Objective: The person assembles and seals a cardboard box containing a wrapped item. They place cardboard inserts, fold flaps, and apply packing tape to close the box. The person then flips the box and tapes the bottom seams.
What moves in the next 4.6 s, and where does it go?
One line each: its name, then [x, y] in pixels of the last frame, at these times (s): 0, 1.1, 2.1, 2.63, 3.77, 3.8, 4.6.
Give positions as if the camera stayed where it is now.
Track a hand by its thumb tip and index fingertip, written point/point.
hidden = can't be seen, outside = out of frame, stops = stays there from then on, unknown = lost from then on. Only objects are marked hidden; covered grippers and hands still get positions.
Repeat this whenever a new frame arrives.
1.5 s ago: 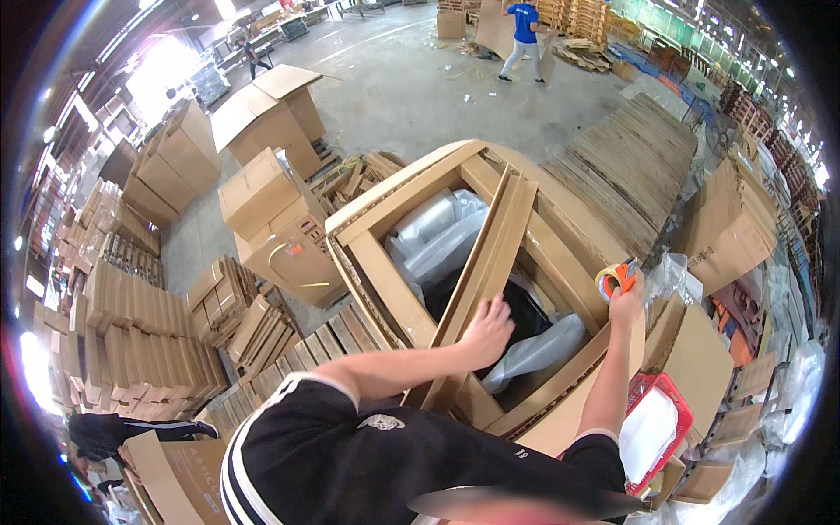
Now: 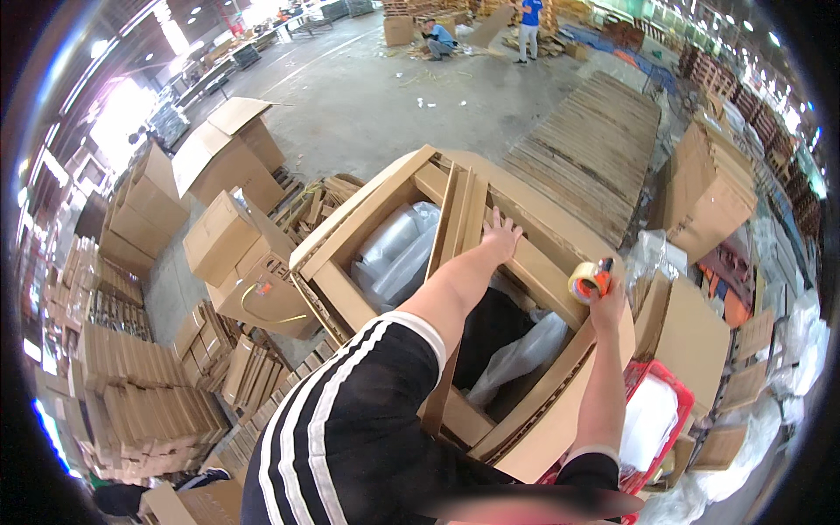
orange tape dispenser with tape roll: [591, 281] [596, 271] [530, 487] [528, 496] [452, 359] [449, 357] [493, 452]
long folded cardboard strip: [453, 256] [453, 256] [504, 303] [536, 397] [431, 290] [429, 286] [532, 187]
left hand: [505, 253]/[517, 227] [500, 259]/[514, 230] [514, 325]/[529, 323] [454, 438]/[471, 407] [428, 200]/[427, 203] [422, 219]/[424, 229] [542, 218]/[550, 198]
right hand: [595, 290]/[607, 278] [602, 279]/[617, 269] [528, 482]/[554, 458] [546, 467]/[570, 447] [443, 352]/[446, 344] [439, 351]/[442, 342] [487, 447]/[519, 453]

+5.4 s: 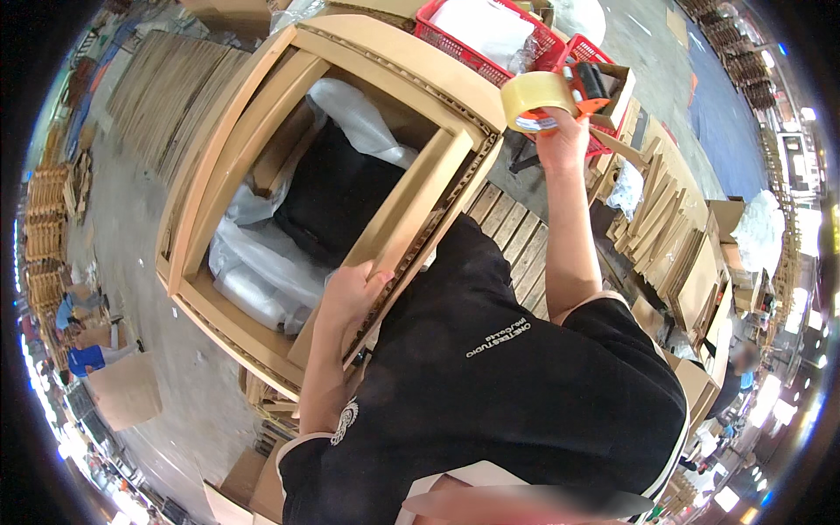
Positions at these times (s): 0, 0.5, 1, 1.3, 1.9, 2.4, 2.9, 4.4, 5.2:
orange tape dispenser with tape roll: [551, 100] [531, 105] [445, 118] [443, 96] [426, 100] [431, 105] [428, 117] [439, 105] [431, 101]
long folded cardboard strip: [210, 138] [210, 138] [210, 138] [210, 138] [210, 138] [205, 150] [207, 145] [201, 126] [212, 120]
folded cardboard strip: [391, 234] [396, 219] [377, 233] [354, 252] [347, 242] stops
left hand: [391, 273]/[369, 281] [381, 231]/[374, 234] [390, 239]/[381, 246] [394, 238]/[382, 236] [299, 291]/[271, 288] [211, 170]/[187, 169] [200, 146]/[182, 149] [201, 115]/[205, 107] [145, 201]/[140, 214]
right hand: [546, 105]/[561, 81] [524, 110]/[535, 85] [451, 119]/[454, 100] [449, 106]/[449, 90] [424, 107]/[427, 87] [429, 109]/[437, 86] [429, 121]/[436, 110] [439, 106]/[448, 91] [429, 102]/[436, 90]

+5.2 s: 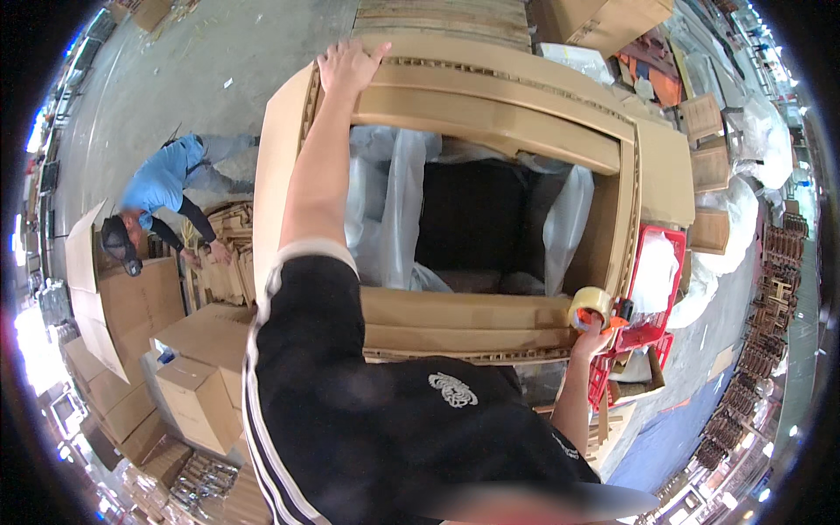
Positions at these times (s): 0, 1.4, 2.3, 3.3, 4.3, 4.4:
orange tape dispenser with tape roll: [597, 311] [660, 308] [632, 208] [626, 208] [618, 174] [619, 160]
flat cardboard sheet: [664, 171] [664, 171] [664, 171] [664, 171] [620, 157] [615, 150]
left hand: [385, 40]/[358, 33] [526, 56]/[510, 29] [607, 106]/[599, 82] [607, 100]/[600, 77] stops
right hand: [598, 314]/[606, 307] [659, 299]/[655, 287] [630, 207]/[623, 220] [628, 209]/[625, 216] [618, 173]/[614, 165] [619, 161]/[615, 154]

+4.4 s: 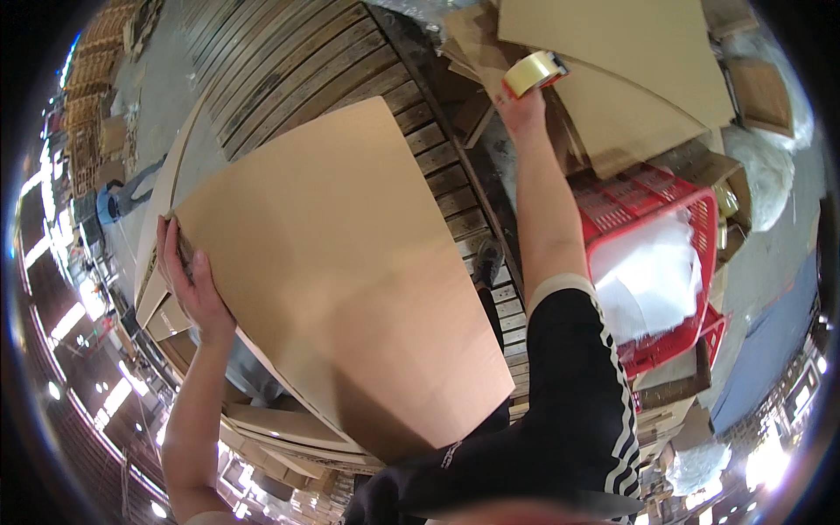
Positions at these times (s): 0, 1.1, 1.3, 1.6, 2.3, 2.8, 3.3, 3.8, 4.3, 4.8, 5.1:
orange tape dispenser with tape roll: [532, 74] [631, 453] outside [363, 489] [454, 491] [458, 470] [529, 464] [507, 439] [513, 437] [551, 458] [571, 446]
flat cardboard sheet: [505, 66] [552, 7] [402, 367] [248, 308] [161, 235] stops
small white packet: hidden hidden hidden hidden hidden hidden hidden [605, 388] [597, 399] [457, 439] [414, 427]
left hand: [196, 251]/[172, 220] [192, 414]/[169, 271] outside/[258, 412] [216, 404]/[214, 382] [470, 517]/[479, 514] [514, 473]/[515, 466] [590, 396]/[596, 388] [605, 392]/[613, 383] [598, 402]/[597, 397] [467, 441]/[462, 435] [419, 430]/[408, 421]
right hand: [531, 76]/[519, 67] [587, 427]/[599, 381] [431, 515]/[447, 508] [356, 489]/[357, 471] [454, 495]/[463, 491] [461, 471]/[462, 466] [526, 467]/[527, 462] [506, 442]/[507, 438] [512, 442]/[514, 434] [550, 463]/[551, 452] [571, 451]/[572, 437]

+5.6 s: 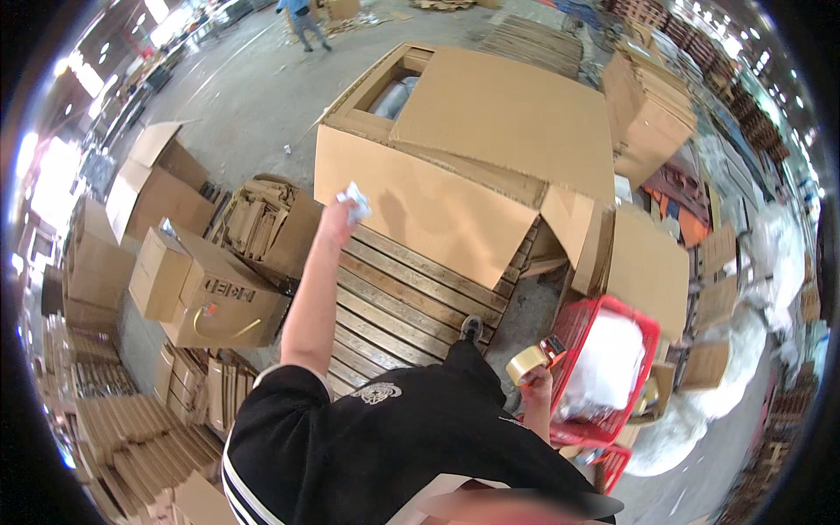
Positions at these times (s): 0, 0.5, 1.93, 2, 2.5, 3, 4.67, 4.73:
orange tape dispenser with tape roll: [534, 361] [606, 221] [543, 217] [542, 215] [562, 160] [553, 81] [598, 150] [554, 117]
flat cardboard sheet: [505, 125] [505, 125] [459, 99] [461, 98] [470, 128] [468, 117] [464, 50] [464, 50]
small white packet: [354, 202] [390, 95] hidden hidden hidden hidden hidden hidden
left hand: [357, 202]/[355, 190] [392, 97]/[378, 93] [441, 55]/[433, 46] [440, 55]/[432, 46] [437, 51]/[424, 47] [429, 47]/[418, 41] [489, 84]/[485, 70] [487, 82]/[485, 72]
right hand: [532, 368]/[533, 352] [608, 216]/[608, 207] [547, 216]/[560, 216] [546, 213]/[558, 214] [563, 157]/[574, 160] [556, 81]/[565, 79] [564, 135]/[565, 130] [540, 111]/[540, 107]

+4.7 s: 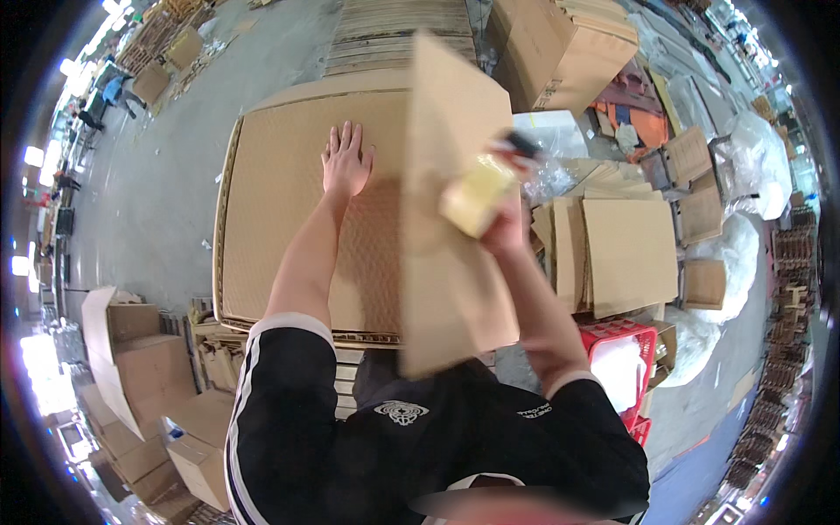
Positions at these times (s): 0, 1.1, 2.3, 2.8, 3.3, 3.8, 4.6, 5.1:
orange tape dispenser with tape roll: [488, 185] [361, 132] [310, 184] [296, 185] [293, 185] [303, 161] [379, 173] [367, 157]
large cardboard box: [374, 220] [360, 216] [361, 198] [358, 218] [353, 217] [338, 187] [358, 166] [381, 159]
left hand: [365, 149]/[354, 128] [262, 263]/[251, 235] [327, 344]/[339, 340] [308, 418]/[313, 409] [266, 384]/[247, 366] [272, 275]/[210, 262] [328, 118]/[316, 96] [282, 49]/[289, 54]
right hand: [465, 188]/[460, 170] [366, 149]/[383, 121] [315, 188]/[315, 176] [298, 189]/[295, 169] [292, 189]/[296, 171] [299, 164]/[298, 155] [377, 177]/[374, 168] [370, 157]/[361, 161]

